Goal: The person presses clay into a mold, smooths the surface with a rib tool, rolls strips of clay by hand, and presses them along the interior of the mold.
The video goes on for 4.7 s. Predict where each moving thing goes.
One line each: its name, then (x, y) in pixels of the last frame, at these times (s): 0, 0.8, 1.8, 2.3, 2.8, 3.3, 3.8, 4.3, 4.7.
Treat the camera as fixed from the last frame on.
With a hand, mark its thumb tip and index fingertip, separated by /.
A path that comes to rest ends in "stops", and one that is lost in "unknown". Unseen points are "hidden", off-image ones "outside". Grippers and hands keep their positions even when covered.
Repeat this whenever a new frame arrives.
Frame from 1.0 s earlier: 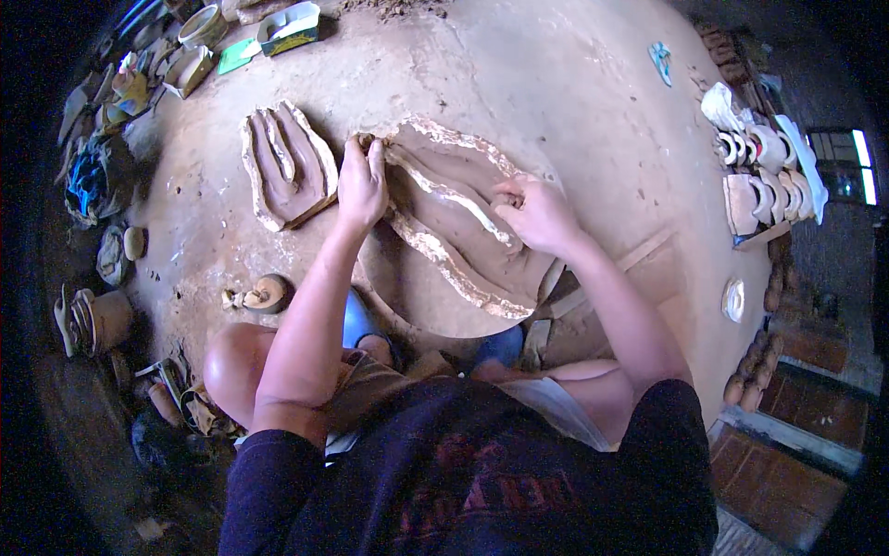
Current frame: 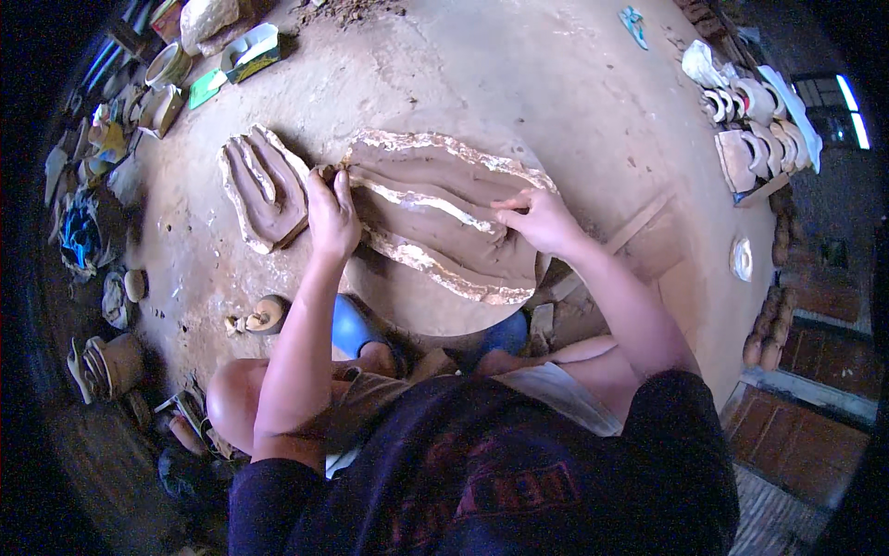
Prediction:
large clay-lined plaster mold: (444, 213) (437, 220) (450, 226) stops
round turntable: (450, 234) (439, 231) (433, 224) (435, 222) (435, 222) (436, 225) stops
small lump of brown clay: (328, 174) (330, 182) (377, 206) (376, 211) (374, 207) (374, 205) (373, 216) (379, 222) (376, 226)
left hand: (342, 172)/(331, 169) (344, 183)/(335, 172) (391, 215)/(381, 199) (387, 219)/(387, 206) (385, 214)/(383, 203) (383, 211)/(370, 202) (385, 222)/(375, 214) (392, 228)/(378, 216) (392, 232)/(377, 218)
right hand: (499, 219)/(497, 208) (508, 200)/(507, 210) (472, 226)/(492, 180) (477, 196)/(486, 161) (473, 199)/(467, 162) (483, 215)/(457, 176) (459, 269)/(441, 241) (420, 153)/(420, 148) (429, 204)/(433, 206)

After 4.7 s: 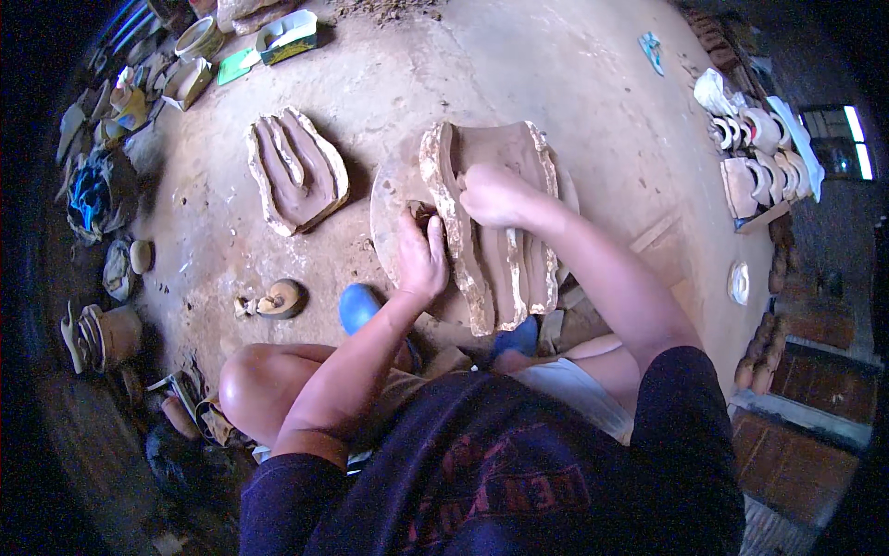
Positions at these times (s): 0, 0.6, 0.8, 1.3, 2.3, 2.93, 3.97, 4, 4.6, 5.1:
large clay-lined plaster mold: (496, 222) (497, 222) (496, 222) (515, 227) (521, 219) (499, 218) (504, 221) (501, 221) (497, 222) (492, 223)
round turntable: (475, 222) (479, 228) (480, 228) (502, 233) (508, 219) (484, 215) (495, 217) (493, 218) (486, 217) (478, 218)
small lump of brown clay: (420, 213) (420, 212) (420, 212) (433, 204) (477, 205) (430, 186) (428, 158) (429, 160) (428, 163) (425, 178)
left hand: (437, 219)/(420, 205) (433, 220)/(411, 204) (433, 220)/(414, 203) (448, 210)/(440, 192) (470, 196)/(478, 201) (437, 189)/(432, 177) (436, 163)/(428, 154) (438, 163)/(430, 155) (441, 168)/(431, 166) (435, 181)/(430, 180)
right hand: (474, 198)/(474, 201) (493, 273)/(489, 259) (502, 298)/(494, 276) (505, 323)/(513, 322) (507, 232)/(509, 197) (509, 209)/(515, 156) (537, 191)/(531, 174) (538, 192)/(531, 175) (514, 223)/(501, 193) (487, 254)/(492, 237)

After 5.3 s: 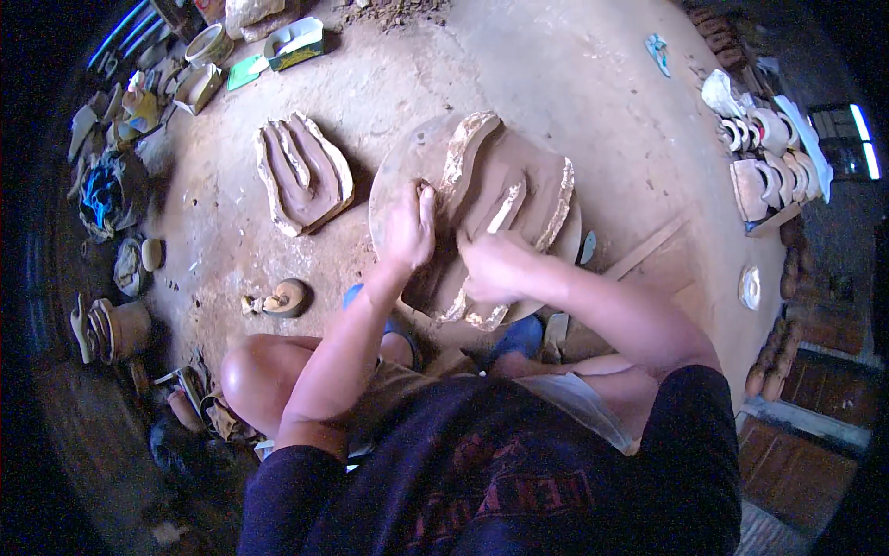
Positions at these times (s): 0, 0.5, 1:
right hand: (479, 278)/(484, 262) (496, 194)/(495, 186) (489, 319)/(483, 282)

